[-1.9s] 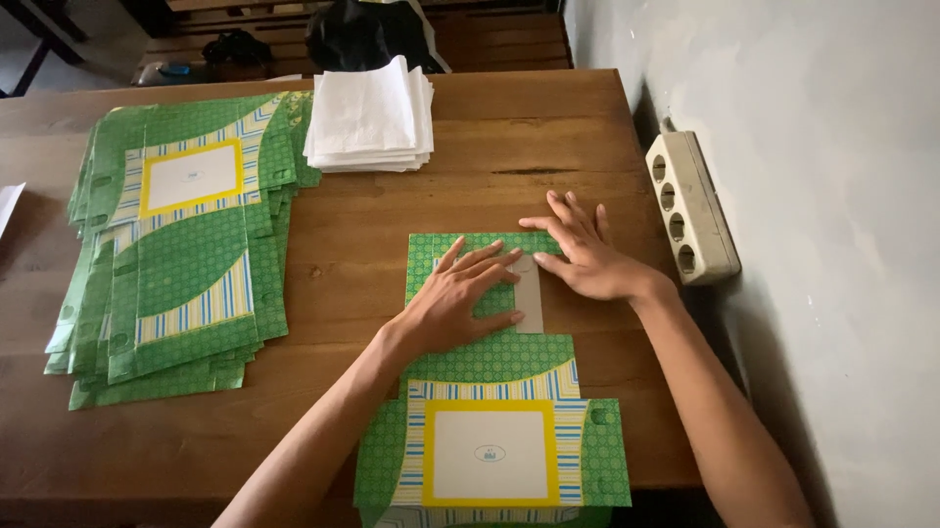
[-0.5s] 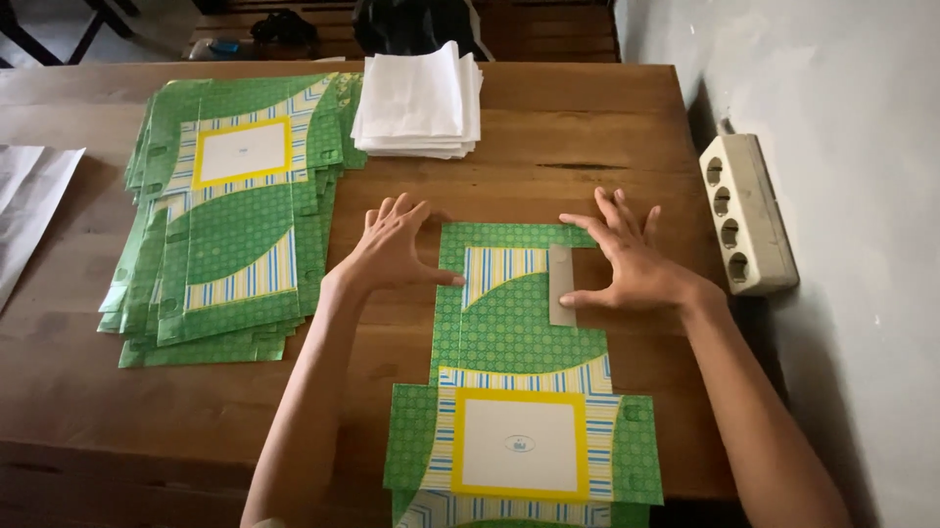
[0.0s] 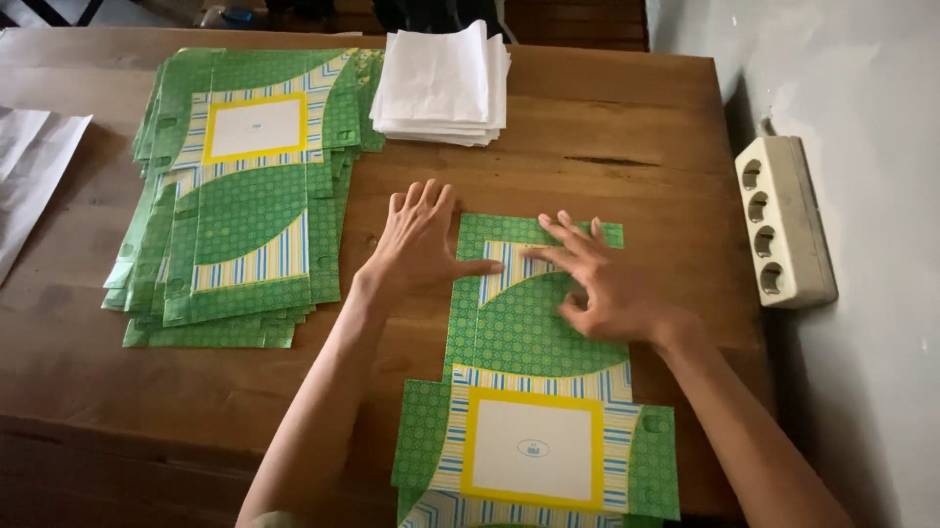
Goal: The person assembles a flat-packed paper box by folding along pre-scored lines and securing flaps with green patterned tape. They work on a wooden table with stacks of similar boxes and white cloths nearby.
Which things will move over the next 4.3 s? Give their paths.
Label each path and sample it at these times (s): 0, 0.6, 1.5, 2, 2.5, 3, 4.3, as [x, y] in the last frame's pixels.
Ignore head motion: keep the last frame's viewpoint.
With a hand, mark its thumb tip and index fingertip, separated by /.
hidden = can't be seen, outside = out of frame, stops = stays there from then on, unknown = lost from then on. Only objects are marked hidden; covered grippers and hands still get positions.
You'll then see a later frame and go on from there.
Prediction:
green patterned flat cardboard box blank: [539, 359] [541, 355] [542, 358] [548, 348] [562, 345] stops
left hand: [499, 276]/[460, 214] [488, 223]/[468, 209] [492, 220]/[476, 204] [485, 209]/[465, 177] [511, 277]/[513, 241] [503, 241]/[507, 212] [500, 260]/[504, 198]
right hand: [564, 305]/[524, 252] [566, 303]/[520, 253] [568, 301]/[520, 254] [542, 275]/[530, 235] [555, 268]/[541, 222] [520, 301]/[511, 251] [519, 303]/[522, 242]

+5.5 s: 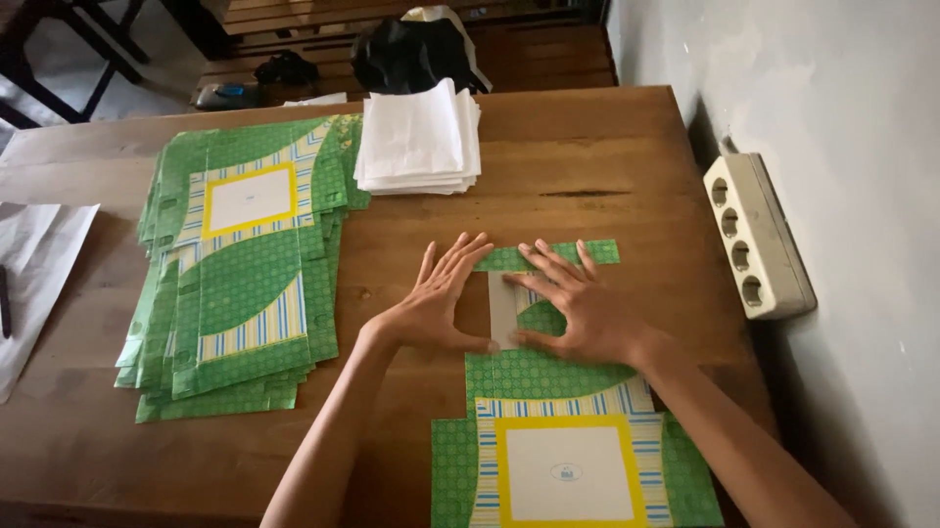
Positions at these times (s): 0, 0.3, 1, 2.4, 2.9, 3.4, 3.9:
green patterned flat cardboard box blank: [558, 384] [554, 377] [552, 376] [553, 381] [556, 381] [559, 384] [542, 364]
left hand: [499, 358]/[496, 249] [498, 337]/[492, 246] [488, 282]/[490, 244] [493, 332]/[493, 248] [492, 320]/[486, 249] [520, 344]/[475, 267] [486, 305]/[466, 260]
right hand: [505, 341]/[504, 280] [500, 342]/[500, 279] [500, 338]/[501, 278] [504, 341]/[501, 279] [513, 332]/[505, 274] [628, 294]/[597, 228] [625, 310]/[637, 314]

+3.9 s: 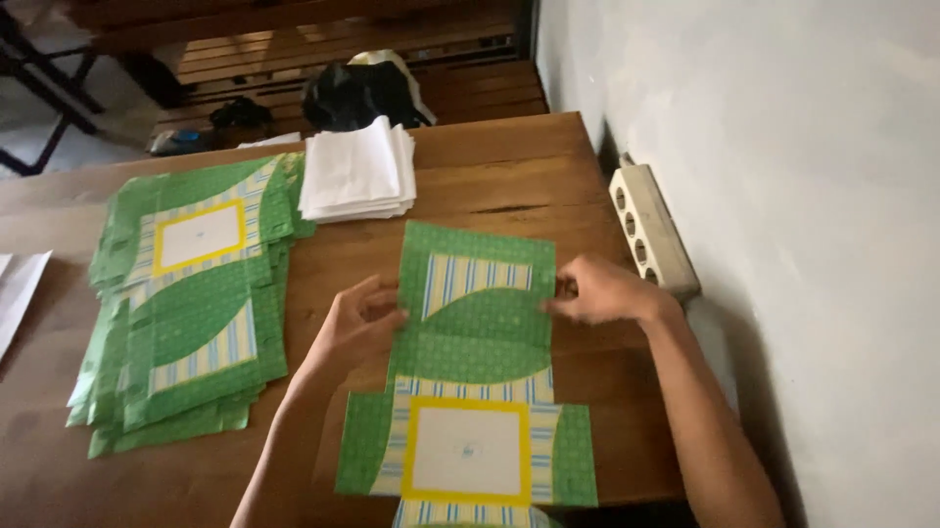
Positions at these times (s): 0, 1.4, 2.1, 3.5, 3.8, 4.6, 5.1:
green patterned flat cardboard box blank: [473, 364] [457, 351] [464, 358] [452, 355] stops
left hand: [416, 314]/[400, 277] [479, 374]/[480, 315] [509, 396]/[491, 301] [497, 382]/[490, 299] [491, 368]/[487, 302] [491, 369]/[490, 341] [492, 370]/[490, 343]
right hand: [543, 309]/[556, 312] [547, 329]/[543, 329] [528, 320]/[535, 325] [507, 337]/[496, 335] [502, 320]/[494, 297] [501, 365]/[497, 295] [498, 385]/[492, 288]

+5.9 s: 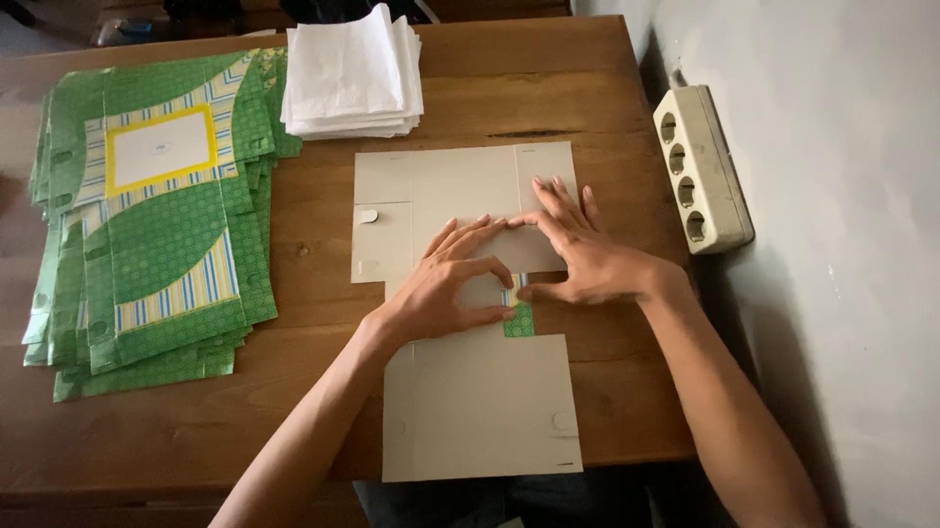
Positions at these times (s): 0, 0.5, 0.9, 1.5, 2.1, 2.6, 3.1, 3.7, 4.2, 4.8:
green patterned flat cardboard box blank: [464, 305] [466, 305] [466, 304] [465, 306] [468, 308] [469, 309] [476, 306] [508, 294] stops
left hand: [510, 318]/[510, 288] [512, 317]/[512, 288] [511, 315]/[512, 287] [508, 316]/[511, 286] [506, 317]/[508, 291] [439, 369]/[370, 303] [448, 382]/[413, 309] [445, 272]/[448, 255] [437, 279]/[441, 230] [449, 317]/[447, 218]
right hand: [512, 306]/[515, 230] [517, 335]/[512, 225] [514, 279]/[517, 231] [509, 287]/[515, 230] [517, 330]/[515, 230] [524, 289]/[498, 231] [508, 291]/[444, 255] [467, 296]/[468, 241] stops

